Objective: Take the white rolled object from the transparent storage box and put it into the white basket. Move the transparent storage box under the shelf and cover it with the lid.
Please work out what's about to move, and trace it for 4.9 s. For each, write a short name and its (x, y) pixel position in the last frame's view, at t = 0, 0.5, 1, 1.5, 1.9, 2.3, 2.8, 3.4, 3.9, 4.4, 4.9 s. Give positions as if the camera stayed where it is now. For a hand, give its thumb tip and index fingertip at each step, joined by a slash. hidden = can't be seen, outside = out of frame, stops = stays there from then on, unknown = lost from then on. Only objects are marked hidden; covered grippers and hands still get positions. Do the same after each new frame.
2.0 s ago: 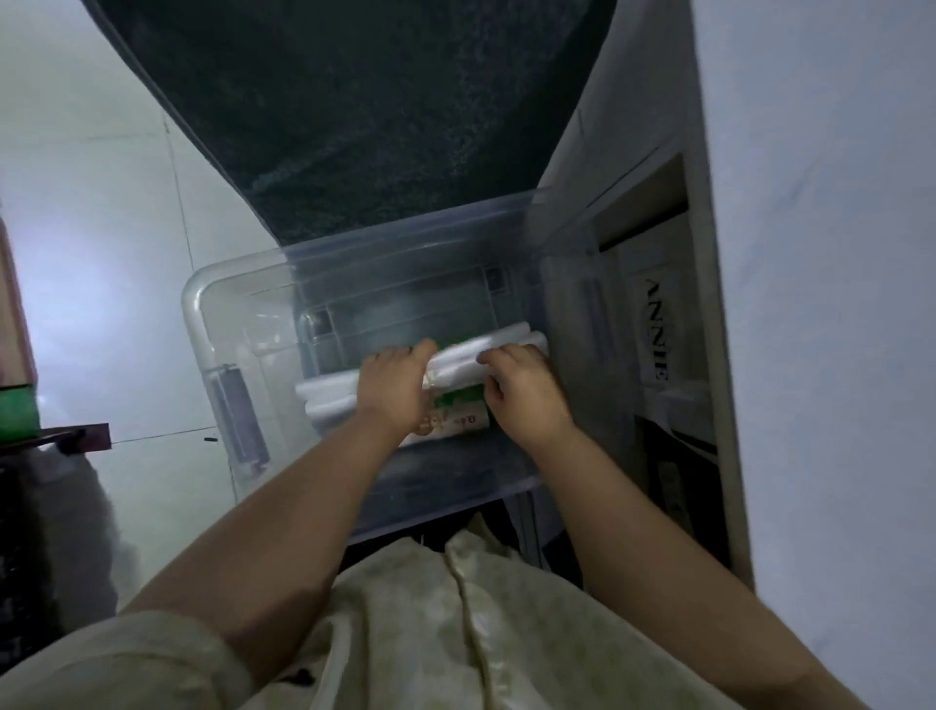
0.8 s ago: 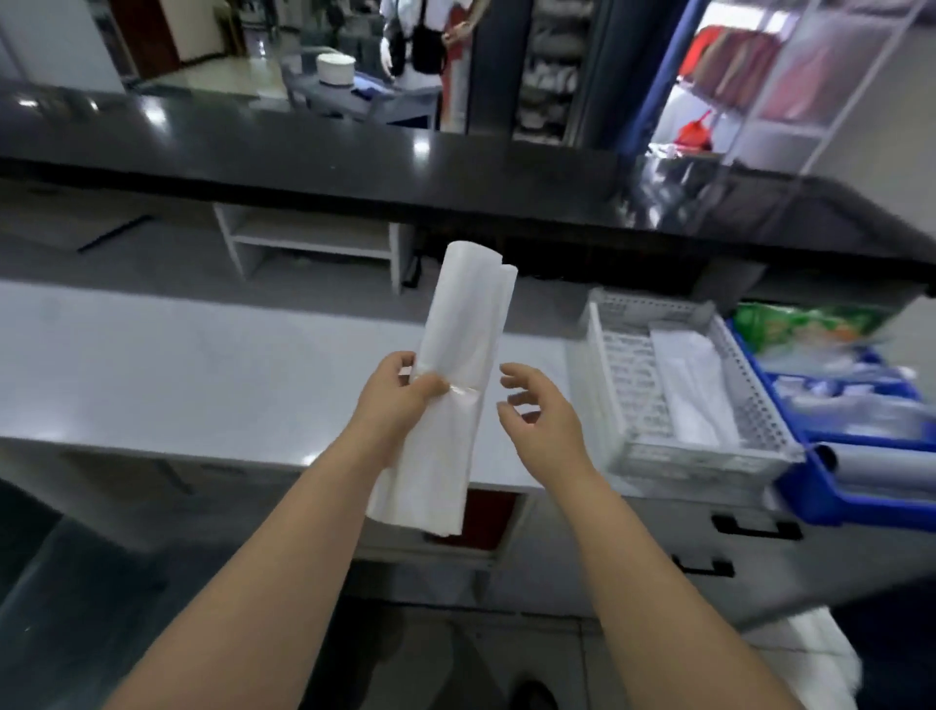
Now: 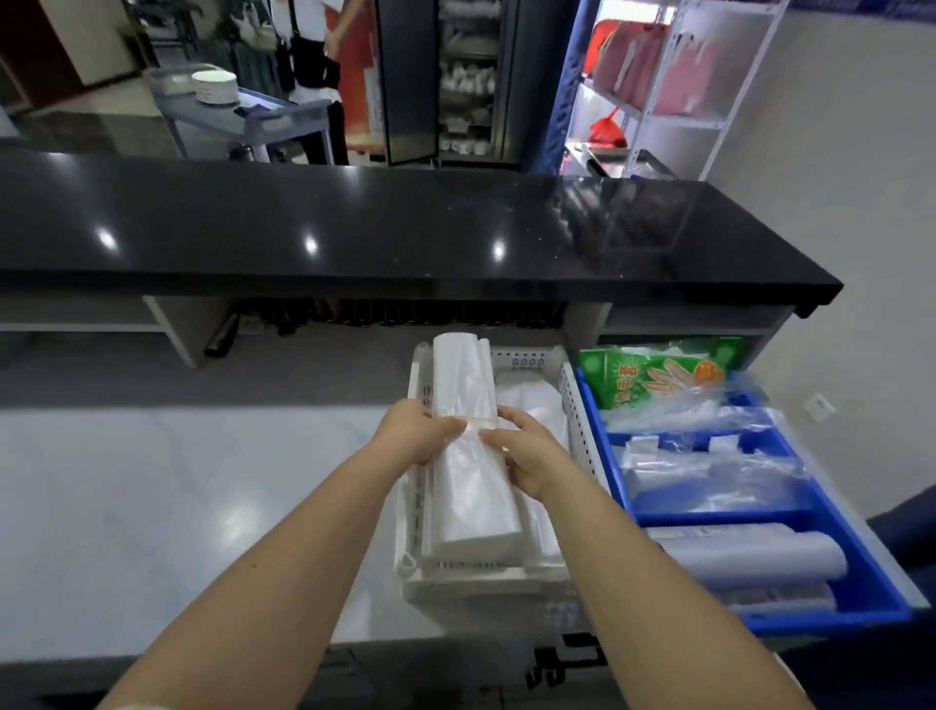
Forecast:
white roll of plastic bags: (471, 439) (451, 452) (466, 450) (466, 450) (466, 450) (466, 450) (466, 450) (466, 450) (466, 450) (466, 450) hidden
left hand: (462, 422)/(444, 439) (367, 448)/(371, 428) (151, 574)/(168, 524) outside outside outside outside outside outside unknown
right hand: (480, 437)/(487, 411) (445, 440)/(454, 407) (238, 561)/(227, 518) outside outside outside outside outside unknown

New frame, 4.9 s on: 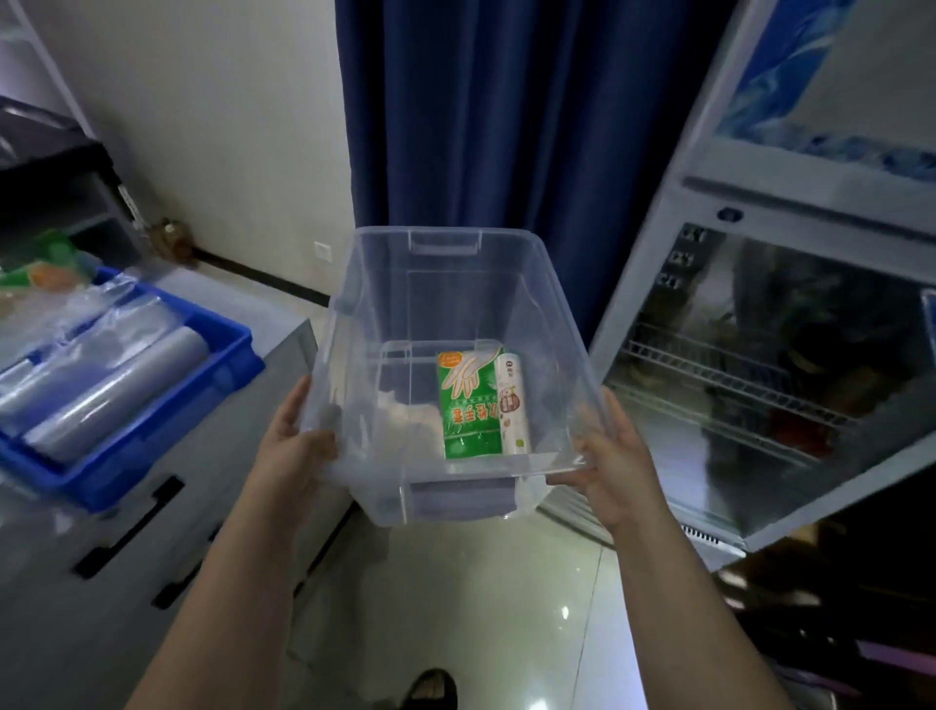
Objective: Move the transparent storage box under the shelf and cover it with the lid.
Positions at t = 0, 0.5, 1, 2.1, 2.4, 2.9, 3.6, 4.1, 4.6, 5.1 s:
transparent storage box: (453, 373) (385, 241) (287, 205) (79, 143) outside outside outside outside outside outside
left hand: (337, 450)/(319, 377) (333, 283)/(294, 243) (267, 230)/(223, 204) (64, 147)/(17, 135) outside outside outside outside outside outside
right hand: (571, 438)/(589, 388) (480, 237)/(484, 207) (375, 180)/(368, 161) (145, 108)/(127, 94) (44, 102)/(34, 96) unknown

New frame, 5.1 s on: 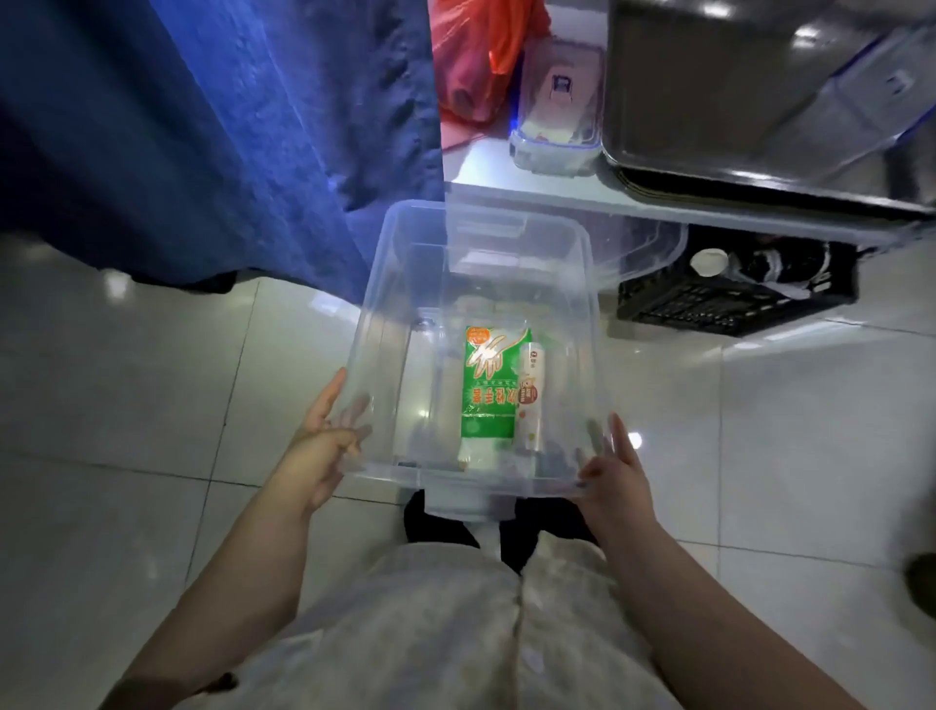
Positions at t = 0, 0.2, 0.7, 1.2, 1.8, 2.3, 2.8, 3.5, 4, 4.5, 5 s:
transparent storage box: (477, 356) (497, 357) (509, 281) (500, 257) (492, 251) stops
transparent box lid: (632, 249) (632, 249) (632, 249) (632, 249) (632, 249) (632, 249) (642, 254) (625, 261) (622, 265) (621, 270) (621, 277)
left hand: (351, 453)/(346, 378) (376, 429)/(377, 361) (421, 344)/(415, 294) (419, 297)/(423, 286) (492, 253)/(493, 234) (665, 247)/(673, 242) (658, 267)/(647, 245) (619, 294)/(628, 256) (606, 306)/(629, 263) (601, 311)/(617, 268) (564, 320)/(588, 277)
right hand: (582, 477)/(605, 420) (589, 474)/(615, 421) (585, 365)/(603, 325) (558, 326)/(582, 294) (615, 331)/(615, 325) (602, 295)/(589, 295) (579, 292)/(584, 294) (568, 327)/(578, 322) (575, 340)/(579, 332) (576, 343)/(580, 338) (603, 363)/(610, 362)

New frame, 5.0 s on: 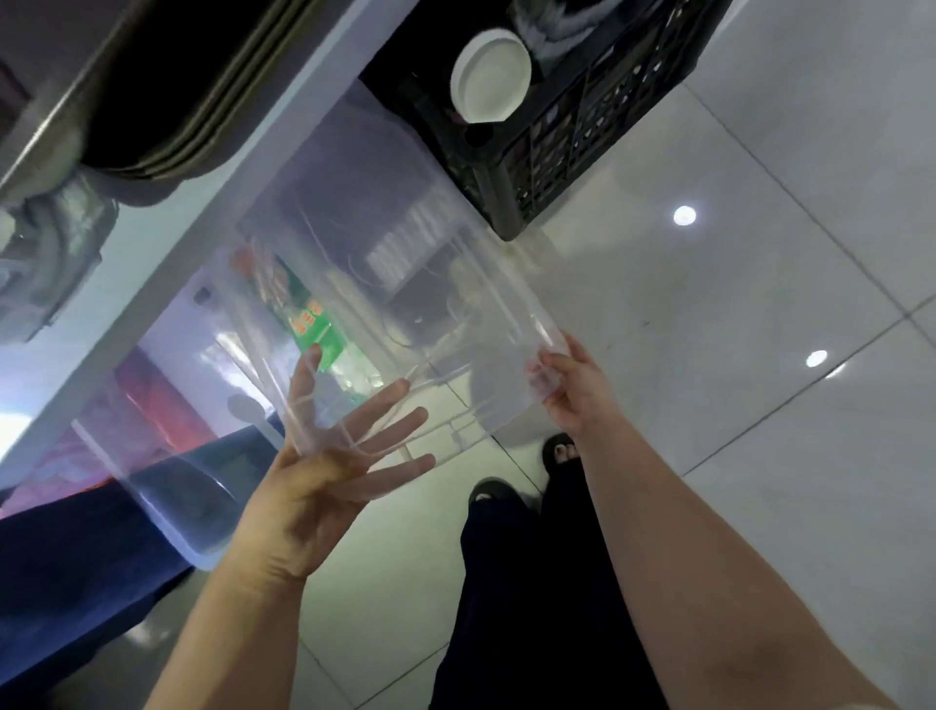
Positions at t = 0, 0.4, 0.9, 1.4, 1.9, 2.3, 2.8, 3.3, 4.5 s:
transparent storage box: (241, 403) (241, 403) (241, 403) (241, 403) (241, 403) (241, 403) (224, 403) (248, 385) (212, 382)
transparent box lid: (380, 300) (352, 352) (306, 428) (209, 463) (198, 442) (203, 435) (157, 439) (200, 415) (156, 413)
left hand: (369, 473)/(339, 352) (290, 533)/(259, 433) (267, 640)/(219, 523) (215, 636)/(169, 573) (172, 589)/(168, 557) (197, 567)/(238, 551) (155, 548)/(177, 553) (299, 497)/(259, 449) (240, 483)/(216, 445)
right hand: (536, 353)/(546, 332) (535, 398)/(567, 357) (537, 484)/(578, 434) (415, 426)/(444, 357) (386, 386)/(395, 338) (382, 392)/(390, 396) (315, 397)/(353, 333) (338, 446)/(266, 435) (270, 455)/(249, 416)

